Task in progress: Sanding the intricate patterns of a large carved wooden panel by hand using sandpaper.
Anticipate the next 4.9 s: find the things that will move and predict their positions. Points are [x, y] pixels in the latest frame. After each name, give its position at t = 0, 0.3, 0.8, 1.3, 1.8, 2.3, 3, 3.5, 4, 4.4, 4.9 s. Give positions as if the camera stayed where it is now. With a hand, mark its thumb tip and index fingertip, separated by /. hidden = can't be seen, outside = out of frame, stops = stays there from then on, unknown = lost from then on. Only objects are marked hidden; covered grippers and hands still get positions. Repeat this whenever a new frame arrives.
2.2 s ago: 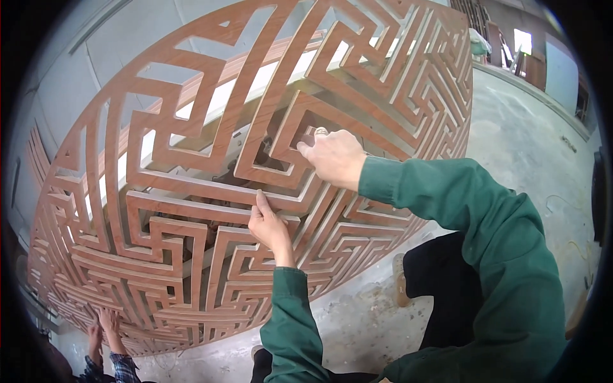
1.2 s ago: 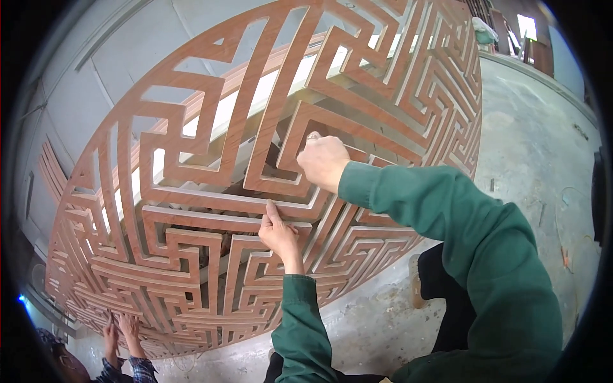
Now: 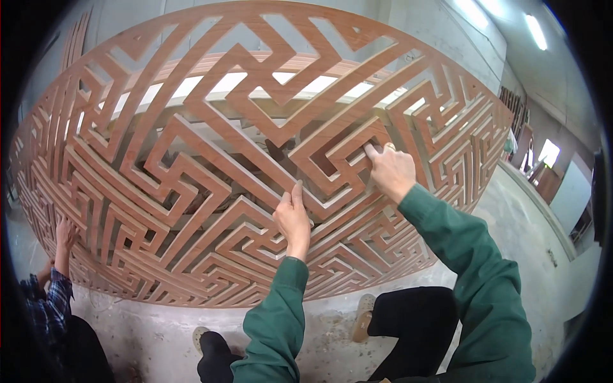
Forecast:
small folded piece of sandpaper: [374, 146] [373, 146] [368, 152] [368, 151] [373, 145] [359, 157] [358, 159] [364, 197] [333, 282] [310, 276] [296, 274]
left hand: [297, 185]/[298, 199] [298, 184]/[301, 201] [299, 185]/[300, 203] [300, 185]/[301, 200] [302, 183]/[303, 196] [300, 186]/[301, 198] [299, 185]/[300, 199] [302, 183]/[301, 197] [294, 218]/[284, 223] [295, 382]/[284, 355] [266, 368]/[259, 353]
right hand: [377, 163]/[369, 151] [377, 158]/[374, 152] [372, 168]/[369, 159] [376, 162]/[370, 155] [374, 159]/[373, 156] [367, 170]/[360, 160] [363, 173]/[360, 163] [378, 210]/[362, 197] [340, 290]/[334, 280] [308, 289]/[308, 276] [291, 287]/[293, 272]

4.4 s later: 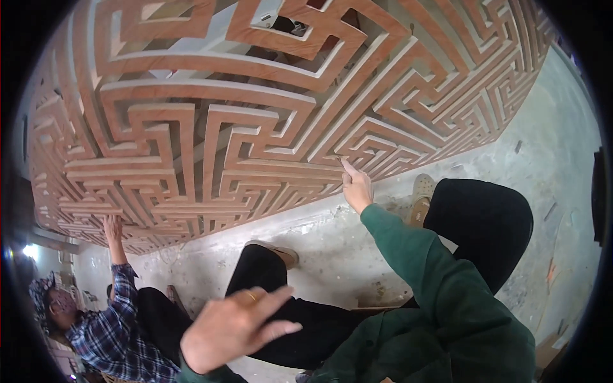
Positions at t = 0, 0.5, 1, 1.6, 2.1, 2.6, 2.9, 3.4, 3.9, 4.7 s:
small folded piece of sandpaper: [345, 161] [329, 162] [324, 165] [341, 168] [327, 165] [342, 160] [345, 160] [336, 160] [338, 157] [340, 157]
left hand: [293, 325]/[284, 290] [295, 288]/[291, 269] [299, 278]/[295, 256] [300, 274]/[294, 253] [303, 279]/[297, 258] [300, 284]/[297, 263] [302, 281]/[298, 261] [304, 281]/[297, 260] [310, 292]/[306, 268] [310, 292]/[306, 271]
right hand: [346, 177]/[343, 162] [326, 179]/[325, 160] [321, 187]/[321, 162] [337, 184]/[338, 161] [333, 178]/[330, 161] [337, 176]/[335, 162] [341, 174]/[338, 161] [337, 172]/[332, 157] [337, 171]/[331, 155] [343, 174]/[339, 153]

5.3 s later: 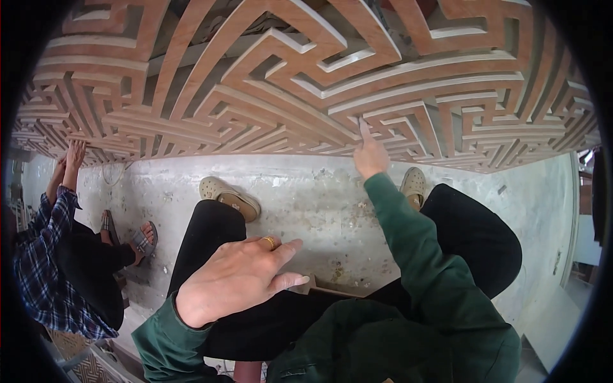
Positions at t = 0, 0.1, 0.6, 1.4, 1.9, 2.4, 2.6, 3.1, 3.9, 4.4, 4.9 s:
small folded piece of sandpaper: [363, 125] [366, 116] [366, 127] [371, 128] [373, 117] [372, 120] [373, 114] [370, 128] [375, 120] stops
left hand: [303, 280]/[294, 245] [308, 284]/[300, 247] [324, 112]/[304, 55] [339, 29]/[328, 29] [356, 39]/[351, 43] [357, 43]/[349, 47] [363, 42]/[353, 40] stops
right hand: [359, 140]/[360, 117] [362, 138]/[362, 112] [368, 153]/[367, 122] [371, 136]/[374, 119] [371, 130]/[373, 116] [370, 142]/[373, 119] [371, 136]/[373, 111] [371, 146]/[374, 124] [370, 140]/[374, 119] stops

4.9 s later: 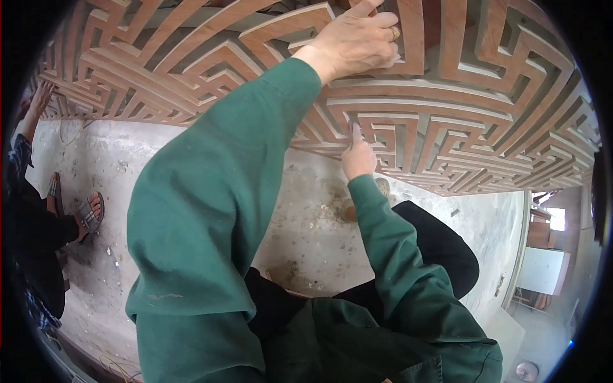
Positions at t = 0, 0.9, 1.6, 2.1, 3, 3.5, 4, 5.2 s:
small folded piece of sandpaper: [355, 127] [356, 130] [347, 158] [329, 140] [287, 105] [301, 120] [315, 132] [288, 106]
left hand: [392, 49]/[380, 46] [390, 49]/[379, 47] [387, 53]/[372, 46] [277, 94]/[298, 74] [256, 203]/[250, 188] [263, 204]/[258, 191] [256, 209]/[250, 194] [278, 215]/[275, 199]
right hand: [349, 146]/[354, 123] [357, 140]/[356, 126] [341, 168]/[338, 159] [321, 146]/[331, 131] [285, 128]/[295, 106] [284, 129]/[299, 114] [300, 142]/[313, 124] [281, 123]/[295, 104]

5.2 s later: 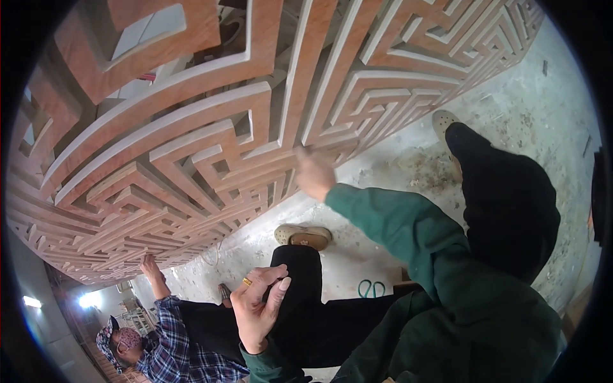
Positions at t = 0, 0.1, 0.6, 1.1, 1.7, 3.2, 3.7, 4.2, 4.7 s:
small folded piece of sandpaper: [303, 151] [295, 148] [280, 159] [264, 165] [308, 148] [324, 141] [312, 142] [269, 160] [246, 165]
right hand: [310, 167]/[306, 142] [309, 170]/[300, 146] [293, 178]/[283, 151] [277, 180]/[268, 154] [303, 172]/[294, 144] [322, 161]/[313, 136] [322, 163]/[308, 135] [286, 179]/[269, 151] [259, 186]/[248, 160]

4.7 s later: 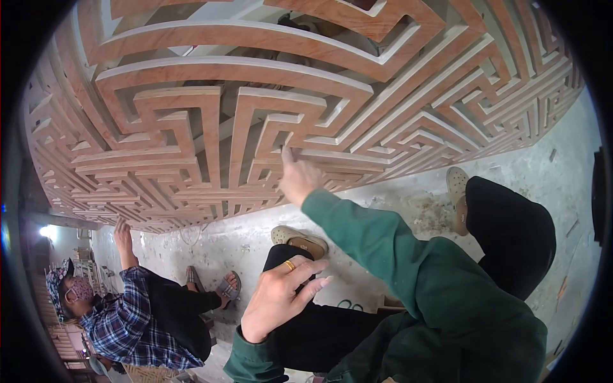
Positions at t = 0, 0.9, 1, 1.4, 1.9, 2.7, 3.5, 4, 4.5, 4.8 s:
small folded piece of sandpaper: [288, 152] [290, 151] [287, 148] [290, 144] [295, 144] [299, 144] [379, 166] [387, 165] [372, 163] [389, 192]
left hand: [326, 282]/[324, 268] [329, 291]/[326, 275] [330, 292]/[327, 274] [326, 296]/[323, 277] [322, 300]/[318, 281] [328, 303]/[324, 282] [333, 302]/[329, 282] [332, 298]/[328, 277] [341, 290]/[335, 270] [336, 293]/[331, 272]
right hand: [293, 176]/[291, 149] [296, 171]/[294, 149] [289, 168]/[285, 148] [293, 161]/[288, 144] [300, 161]/[295, 141] [308, 170]/[301, 137] [366, 181]/[377, 162] [377, 177]/[381, 160] [364, 177]/[362, 159] [387, 197]/[389, 184]

